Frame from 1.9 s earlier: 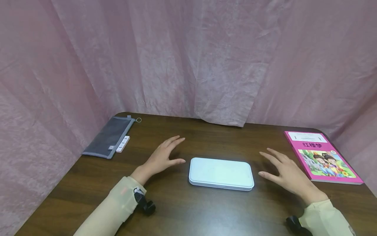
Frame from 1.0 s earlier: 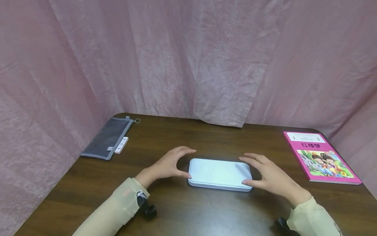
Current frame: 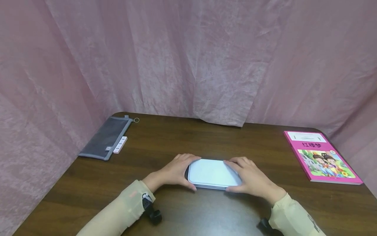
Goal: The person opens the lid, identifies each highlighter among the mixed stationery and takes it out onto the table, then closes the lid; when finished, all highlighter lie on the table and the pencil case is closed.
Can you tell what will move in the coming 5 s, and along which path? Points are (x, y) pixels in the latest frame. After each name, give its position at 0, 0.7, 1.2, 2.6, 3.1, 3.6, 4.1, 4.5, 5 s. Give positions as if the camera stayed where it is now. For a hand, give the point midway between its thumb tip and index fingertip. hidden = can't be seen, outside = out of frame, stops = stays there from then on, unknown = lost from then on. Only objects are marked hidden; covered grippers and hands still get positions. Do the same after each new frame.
light blue pencil case: (220, 174) (219, 174) (219, 174) (220, 174) (221, 172) (221, 169) (221, 166) stops
left hand: (198, 172) (198, 171) (198, 171) (190, 171) stops
right hand: (223, 174) (221, 173) (222, 172) (226, 164) (229, 154) (230, 146) (232, 140) (231, 141) (228, 146)

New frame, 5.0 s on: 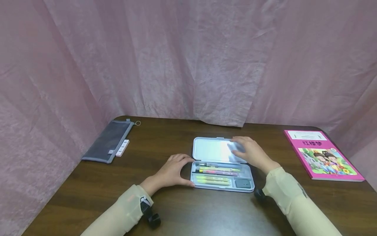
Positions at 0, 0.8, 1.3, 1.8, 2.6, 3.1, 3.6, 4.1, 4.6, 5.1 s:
right hand: (229, 146) (226, 152) (227, 152) (231, 148) (234, 151) (236, 164) (233, 173) stops

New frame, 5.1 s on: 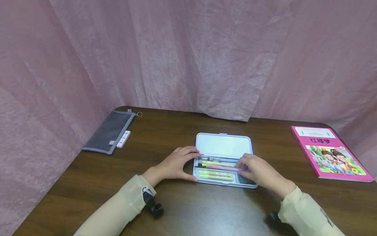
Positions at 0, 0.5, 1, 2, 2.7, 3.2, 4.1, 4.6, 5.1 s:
pink highlighter: (225, 168) (230, 164) (242, 157) (271, 154) (274, 157) stops
right hand: (235, 171) (241, 168) (253, 162) (278, 158) (284, 161) (283, 163) (285, 160) (283, 154) (271, 156)

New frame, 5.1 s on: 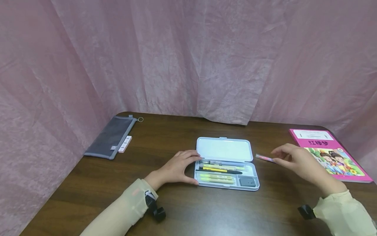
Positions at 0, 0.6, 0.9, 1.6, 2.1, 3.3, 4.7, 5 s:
yellow highlighter: (226, 167) (226, 167) (226, 167) (225, 167) (225, 166) (238, 159) (276, 163) (275, 165)
right hand: (271, 157) (248, 164) (239, 167) (230, 169) (229, 169) (250, 162) (289, 170) (288, 170)

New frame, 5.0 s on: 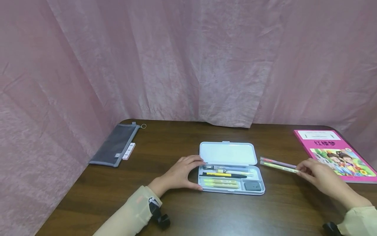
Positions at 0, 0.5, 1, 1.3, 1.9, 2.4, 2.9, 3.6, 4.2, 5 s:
right hand: (294, 172) (294, 173) (293, 174) (294, 174) (293, 165) (281, 161) (263, 163) (243, 169) (238, 171) (238, 171)

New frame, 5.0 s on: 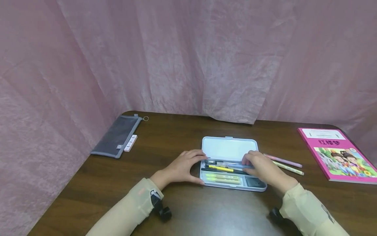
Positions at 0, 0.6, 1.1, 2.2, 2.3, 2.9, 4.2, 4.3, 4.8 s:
blue highlighter: (234, 165) (238, 164) (246, 163) (271, 159) (274, 160) (283, 167) stops
right hand: (240, 168) (244, 167) (252, 166) (278, 163) (281, 164) (290, 171) (289, 175) (289, 174) (291, 167)

